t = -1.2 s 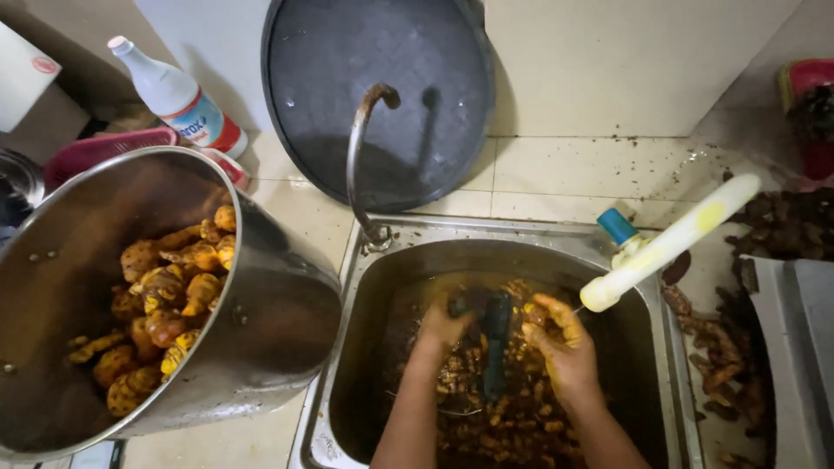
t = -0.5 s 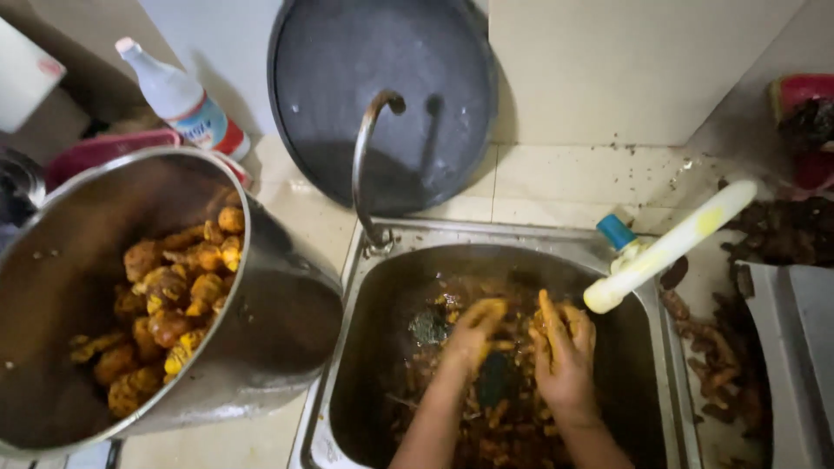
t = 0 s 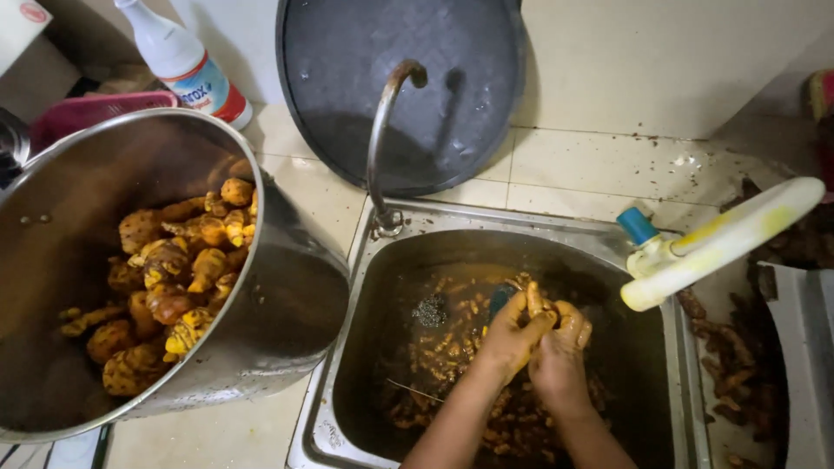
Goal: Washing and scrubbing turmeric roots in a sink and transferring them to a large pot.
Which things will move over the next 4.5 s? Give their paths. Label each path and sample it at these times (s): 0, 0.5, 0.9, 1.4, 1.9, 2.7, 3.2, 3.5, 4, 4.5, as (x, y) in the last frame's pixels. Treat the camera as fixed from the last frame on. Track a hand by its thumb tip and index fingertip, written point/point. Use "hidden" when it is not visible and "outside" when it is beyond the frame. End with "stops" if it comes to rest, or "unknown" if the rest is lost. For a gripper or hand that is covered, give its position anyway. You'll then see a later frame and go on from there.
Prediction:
teal scrub brush with yellow bristles: (500, 304) (500, 304) (500, 304) (500, 304) (500, 304) (500, 304) (511, 329) (528, 318) (423, 311) (446, 329)
handful of scrubbed turmeric roots: (543, 313) (544, 312) (531, 317) (537, 318) (542, 319) (541, 345) (178, 297) hidden hidden hidden
left hand: (552, 317)/(546, 312) (543, 304)/(547, 307) (525, 291)/(537, 301) (496, 329)/(480, 293) (474, 312)/(484, 302) (532, 321)/(546, 325) (210, 315)/(148, 284) (456, 371)/(447, 333) (433, 325)/(410, 292) (458, 344)/(447, 315)
right hand: (544, 347)/(536, 300) (545, 341)/(537, 306) (544, 334)/(543, 286) (550, 327)/(541, 308) (552, 306)/(537, 294) (556, 328)/(554, 310) (530, 352)/(511, 312) (524, 338)/(531, 315) (497, 400)/(481, 384) (524, 370)/(514, 361)

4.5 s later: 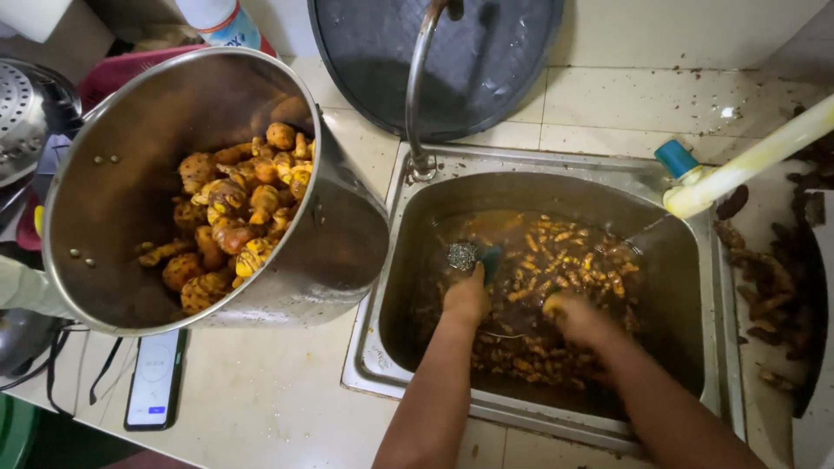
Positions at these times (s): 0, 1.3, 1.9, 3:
teal scrub brush with yellow bristles: (487, 264) (495, 250) (511, 270) (462, 243)
handful of slender turmeric roots: hidden hidden (588, 324) (566, 338)
left hand: (490, 292)/(478, 266) (481, 278)/(462, 255) (490, 288)/(479, 283) (465, 267)/(460, 262)
right hand: (554, 317)/(544, 309) (580, 368)/(584, 352) (575, 309)/(569, 303) (572, 294)/(535, 319)

